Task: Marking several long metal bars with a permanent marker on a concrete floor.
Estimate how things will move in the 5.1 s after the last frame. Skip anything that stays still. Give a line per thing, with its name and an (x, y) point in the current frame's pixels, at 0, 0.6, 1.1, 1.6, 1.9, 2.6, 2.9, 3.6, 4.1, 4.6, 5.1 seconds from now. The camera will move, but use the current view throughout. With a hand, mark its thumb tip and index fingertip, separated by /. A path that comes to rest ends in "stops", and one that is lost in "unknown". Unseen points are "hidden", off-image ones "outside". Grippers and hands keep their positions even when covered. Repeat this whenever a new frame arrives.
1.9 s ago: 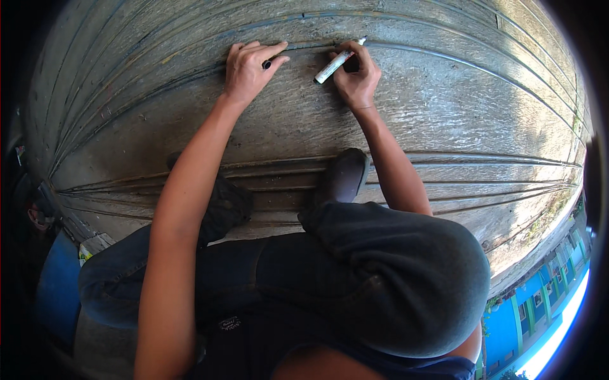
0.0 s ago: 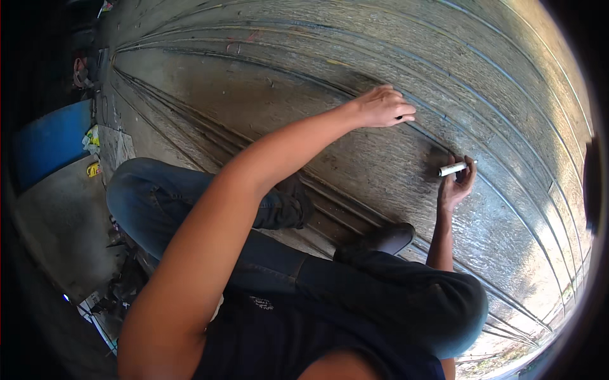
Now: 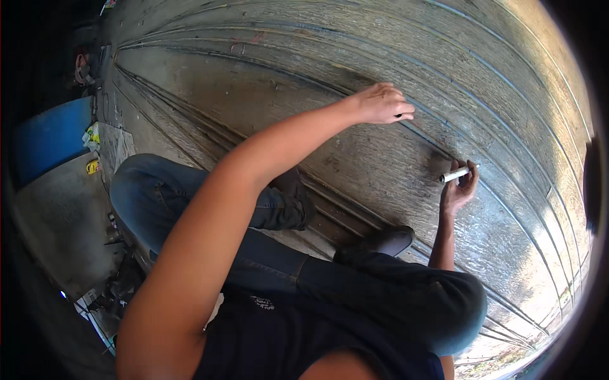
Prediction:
white permanent marker: (456, 174) (465, 68) (294, 49) (220, 46) (229, 55) (242, 60) (239, 64) (218, 53) (170, 39) (175, 40) (175, 43)
black marker cap: (398, 116) (237, 17) (205, 59) (188, 64) (187, 63) (192, 67) (192, 65) (166, 59) (168, 58) (165, 57) (163, 58)
left hand: (409, 117)/(407, 110) (243, 12)/(244, 10) (205, 54)/(197, 50) (188, 58)/(185, 52) (186, 56)/(180, 51) (193, 64)/(187, 56) (193, 61)/(186, 53) (169, 53)/(167, 44) (169, 52)/(169, 47) (167, 50)/(165, 46) (165, 52)/(162, 47)
right hand: (455, 164)/(467, 160) (462, 67)/(449, 56) (289, 52)/(280, 43) (217, 50)/(210, 41) (225, 61)/(223, 51) (239, 67)/(237, 61) (239, 70)/(234, 58) (222, 53)/(215, 41) (165, 44)/(169, 42) (171, 45)/(176, 43) (170, 47)/(174, 45)

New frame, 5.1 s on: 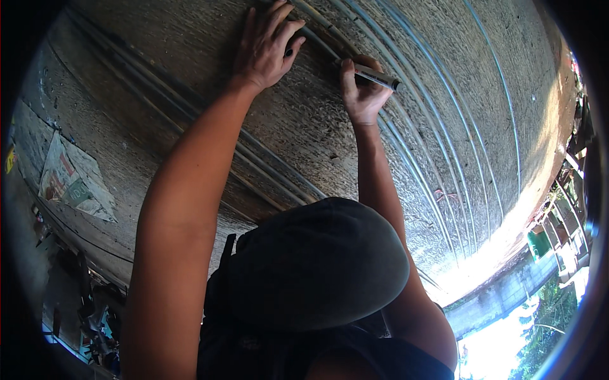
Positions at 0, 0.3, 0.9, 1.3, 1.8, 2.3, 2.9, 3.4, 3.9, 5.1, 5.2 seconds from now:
white permanent marker: (372, 75) (373, 75) (378, 74) (377, 74) (377, 75) (380, 76) (375, 75) (395, 146) (390, 138) stops
black marker cap: (288, 51) (290, 52) (288, 52) (290, 51) (289, 51) (290, 50) (289, 50) (295, 46) (280, 50) (248, 60) (247, 61)
shorter metal bar: (400, 152) (400, 152) (400, 152) (400, 152) (400, 152) (400, 152) (400, 152) (376, 109) (377, 110) (371, 114) (372, 116)
left hand: (298, 35)/(300, 20) (298, 35)/(300, 21) (299, 36)/(300, 21) (300, 36)/(300, 21) (299, 34)/(300, 21) (298, 34)/(299, 20) (299, 36)/(298, 22) (305, 35)/(302, 21) (287, 39)/(277, 14) (256, 48)/(247, 26) (255, 48)/(246, 27)
right hand: (344, 60)/(351, 59) (344, 60)/(351, 59) (350, 55)/(357, 55) (350, 56)/(358, 56) (349, 57)/(354, 56) (349, 57)/(356, 56) (345, 59)/(353, 56) (388, 137)/(396, 128) stops

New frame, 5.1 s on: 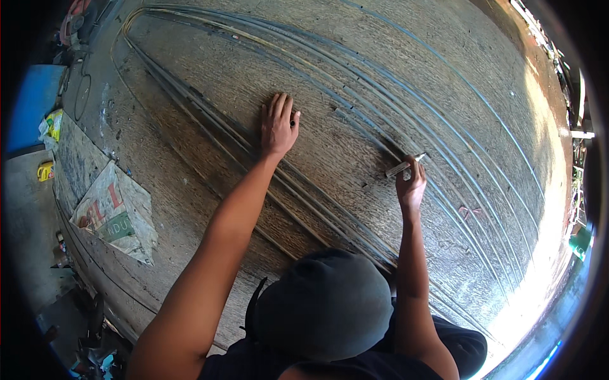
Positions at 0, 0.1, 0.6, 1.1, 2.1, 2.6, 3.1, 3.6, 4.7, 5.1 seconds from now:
white permanent marker: (404, 165) (405, 167) (368, 137) (404, 173) (391, 164) (406, 180) (312, 97) (428, 186) (393, 147) (362, 133)
shorter metal bar: (385, 148) (386, 150) (349, 124) (378, 152) (357, 142) (366, 146) (359, 127) (392, 148) (342, 109) (329, 98)
right hand: (406, 168)/(407, 157) (406, 170)/(407, 159) (369, 142)/(371, 127) (405, 176)/(406, 165) (392, 164)/(393, 153) (403, 181)/(407, 168) (317, 100)/(318, 84) (425, 188)/(437, 179) (393, 148)/(400, 143) (364, 135)/(371, 125)

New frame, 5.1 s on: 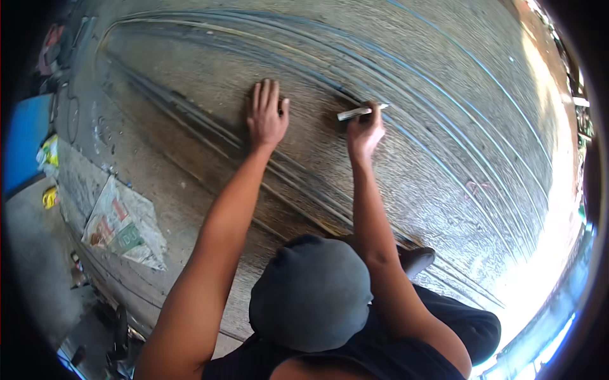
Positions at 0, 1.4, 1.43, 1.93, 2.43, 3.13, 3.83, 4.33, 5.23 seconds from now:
white permanent marker: (360, 112) (343, 109) (344, 109) (341, 109) (340, 108) (341, 108) (339, 95) stops
shorter metal bar: (319, 80) (300, 73) (301, 72) (294, 69) (298, 68) (287, 61) (259, 55) (256, 55) (265, 55)
right hand: (362, 114)/(369, 103) (348, 108)/(348, 100) (348, 108)/(348, 100) (346, 110)/(346, 98) (345, 109)/(345, 98) (344, 107)/(344, 99) (342, 97)/(336, 87) stops

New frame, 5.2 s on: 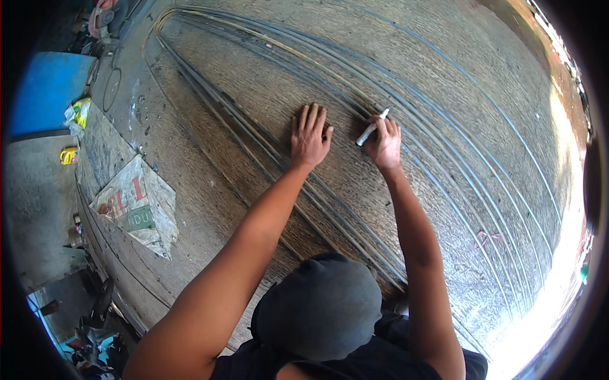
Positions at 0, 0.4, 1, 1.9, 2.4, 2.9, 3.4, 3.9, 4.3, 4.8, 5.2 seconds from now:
white permanent marker: (371, 128) (373, 136) (380, 159) (421, 193) (395, 172) (394, 182) (395, 183) (421, 208) (420, 205) (415, 206) (414, 207)
shorter metal bar: (314, 81) (314, 85) (298, 88) (302, 88) (298, 85) (296, 88) (296, 86) (299, 89) (299, 91) (286, 105) (305, 115)
right hand: (373, 135)/(371, 120) (374, 143)/(372, 127) (383, 163)/(380, 151) (415, 192)/(426, 183) (399, 172)/(398, 164) (395, 184)/(397, 175) (398, 183)/(398, 176) (420, 208)/(427, 201) (414, 207)/(427, 197) (407, 206)/(422, 196) (409, 209)/(423, 198)

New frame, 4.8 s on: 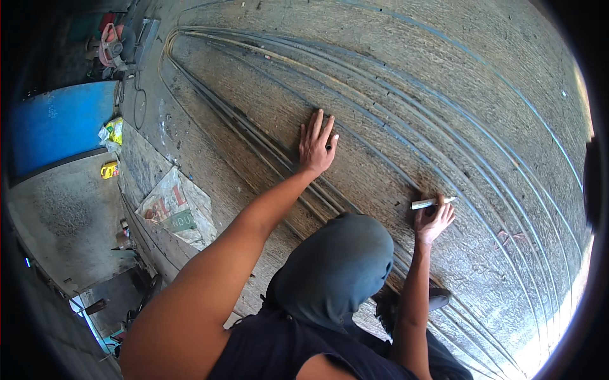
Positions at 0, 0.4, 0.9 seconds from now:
shorter metal bar: (306, 102) (326, 109) (326, 109)

